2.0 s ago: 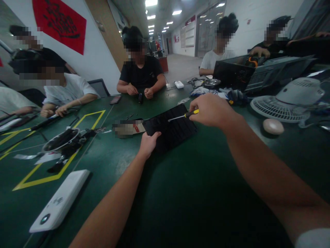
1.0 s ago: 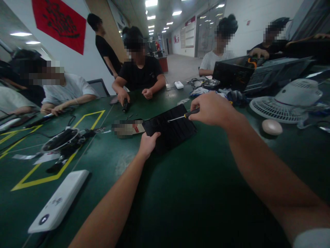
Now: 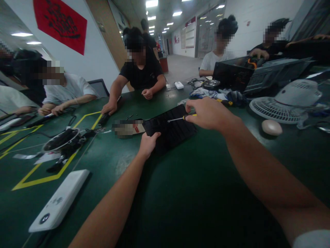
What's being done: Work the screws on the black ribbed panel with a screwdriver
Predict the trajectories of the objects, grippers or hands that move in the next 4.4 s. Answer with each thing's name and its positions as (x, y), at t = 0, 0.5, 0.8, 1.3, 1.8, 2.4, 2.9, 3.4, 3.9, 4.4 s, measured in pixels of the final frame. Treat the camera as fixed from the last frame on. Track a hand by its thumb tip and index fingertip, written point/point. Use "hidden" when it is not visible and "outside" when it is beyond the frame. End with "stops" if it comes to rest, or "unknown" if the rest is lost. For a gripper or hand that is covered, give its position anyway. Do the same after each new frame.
black ribbed panel: (170, 129) (170, 129) (169, 129) (170, 129) (171, 130) (172, 129) (181, 125) (214, 108) (223, 103) (232, 111)
yellow and black screwdriver: (187, 117) (187, 116) (187, 116) (186, 118) (203, 114) (215, 111) (239, 106) stops
left hand: (160, 133)/(158, 132) (160, 133)/(157, 132) (160, 133)/(157, 132) (160, 133)/(158, 133) (161, 134)/(160, 133) (161, 133)/(162, 131) (176, 142)/(173, 133) (171, 139)/(171, 132) (171, 138)/(171, 135) (172, 138)/(172, 138)

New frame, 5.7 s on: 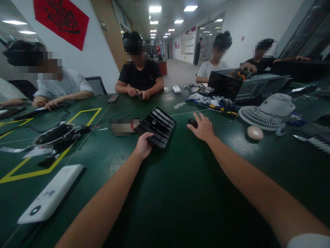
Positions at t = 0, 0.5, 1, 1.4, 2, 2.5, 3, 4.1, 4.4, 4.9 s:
black ribbed panel: (156, 127) (162, 134) (170, 143) (178, 154) (177, 174) (172, 155) stops
short black plastic stand neck: (193, 123) (183, 127) (193, 120) (195, 122) (189, 127) (183, 120) (173, 147) (172, 151) (175, 147) (170, 151)
right hand: (186, 125)/(191, 115) (181, 129)/(184, 130) (187, 124)/(193, 116) (188, 124)/(196, 116) (186, 125)/(192, 124) (183, 124)/(182, 119) (175, 150)/(168, 145) (172, 145)/(172, 144) (176, 154)/(166, 138) (171, 156)/(161, 150)

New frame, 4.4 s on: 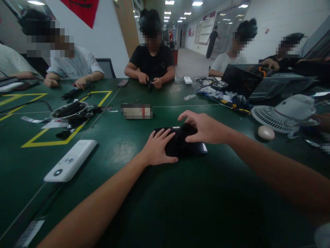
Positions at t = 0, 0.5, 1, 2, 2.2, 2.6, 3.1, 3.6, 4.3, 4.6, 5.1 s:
short black plastic stand neck: (184, 134) (178, 138) (178, 137) (174, 138) (180, 139) (185, 135) (184, 139) (179, 139) (176, 144) (172, 146) (178, 138)
left hand: (178, 161)/(174, 133) (178, 161)/(175, 134) (177, 161)/(175, 135) (176, 160)/(174, 135) (177, 161)/(175, 133) (178, 161)/(175, 133) (179, 162)/(175, 133) (178, 162)/(175, 133) (178, 160)/(176, 134) (178, 160)/(176, 134) (180, 153)/(178, 130)
right hand: (186, 140)/(177, 125) (180, 142)/(170, 136) (177, 142)/(165, 132) (174, 145)/(164, 137) (181, 145)/(173, 138) (185, 142)/(178, 141) (191, 147)/(177, 140) (173, 138)/(181, 139) (168, 142)/(173, 140) (165, 144)/(169, 141) (175, 132)/(179, 137)

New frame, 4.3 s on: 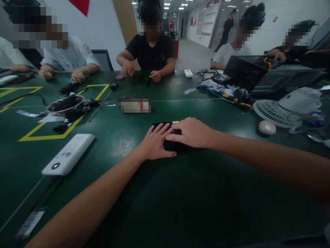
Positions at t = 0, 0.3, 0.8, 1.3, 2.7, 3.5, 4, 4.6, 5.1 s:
black ribbed panel: (176, 136) (176, 136) (176, 136) (176, 136) (176, 136) (179, 133) (182, 135) (173, 129) (161, 126)
short black plastic stand neck: (174, 138) (170, 141) (176, 132) (178, 130) (178, 128) hidden hidden (170, 113) hidden
left hand: (177, 155)/(175, 129) (176, 155)/(175, 129) (178, 147)/(176, 125) (170, 132)/(172, 124) (179, 153)/(174, 128) (189, 139)/(186, 122) (182, 120)/(180, 119) (179, 105)/(175, 103) unknown
right hand: (166, 137)/(171, 135) (162, 138)/(168, 136) (173, 127)/(177, 131) (174, 124)/(176, 112) (177, 128)/(171, 110) (233, 114)/(227, 114) (210, 125)/(204, 120) (183, 136)/(191, 114) (179, 141)/(177, 139)

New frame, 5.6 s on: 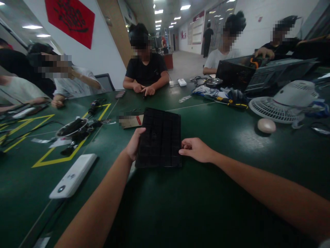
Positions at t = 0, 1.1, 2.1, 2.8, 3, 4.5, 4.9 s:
black ribbed panel: (159, 138) (166, 154) (173, 149) (176, 135) stops
left hand: (148, 126)/(162, 135) (165, 138)/(170, 138) (164, 129)/(165, 118) (163, 134)/(157, 126) (162, 135)/(158, 128) (163, 136)/(160, 130) (162, 136)/(160, 131)
right hand: (178, 152)/(179, 151) (194, 133)/(202, 136) (196, 135)/(199, 134) (202, 126)/(201, 124) (203, 125)/(203, 123) (175, 127)/(177, 125) (198, 113)/(204, 114)

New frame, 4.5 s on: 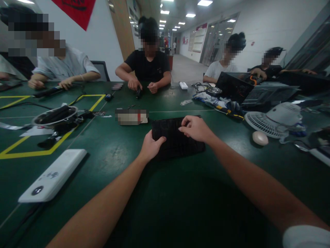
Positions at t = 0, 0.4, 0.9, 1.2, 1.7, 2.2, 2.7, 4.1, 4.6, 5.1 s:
black ribbed panel: (178, 138) (178, 137) (173, 136) (172, 136) (172, 137) (173, 137) (176, 135) (172, 128) stops
yellow and black screwdriver: (232, 114) (232, 114) (232, 114) (232, 114) (228, 115) (222, 118) (219, 119) (200, 114) (195, 116) (195, 117)
small silver screw: (179, 129) (179, 129) (175, 128) (174, 128) (173, 129) (174, 129) (176, 127) (178, 118) (176, 119) (175, 120)
left hand: (166, 137)/(163, 131) (165, 137)/(162, 132) (163, 136)/(157, 132) (163, 137)/(157, 133) (163, 136)/(156, 133) (162, 136)/(156, 133) (164, 133)/(159, 130) (164, 127)/(158, 127) stops
right hand: (179, 130)/(182, 128) (204, 119)/(209, 120) (211, 131)/(213, 128) (224, 122)/(227, 116) (225, 118)/(235, 111) (221, 121)/(222, 119) (218, 121)/(220, 120) (203, 116)/(198, 115) (199, 118)/(193, 117) (199, 118)/(195, 117)

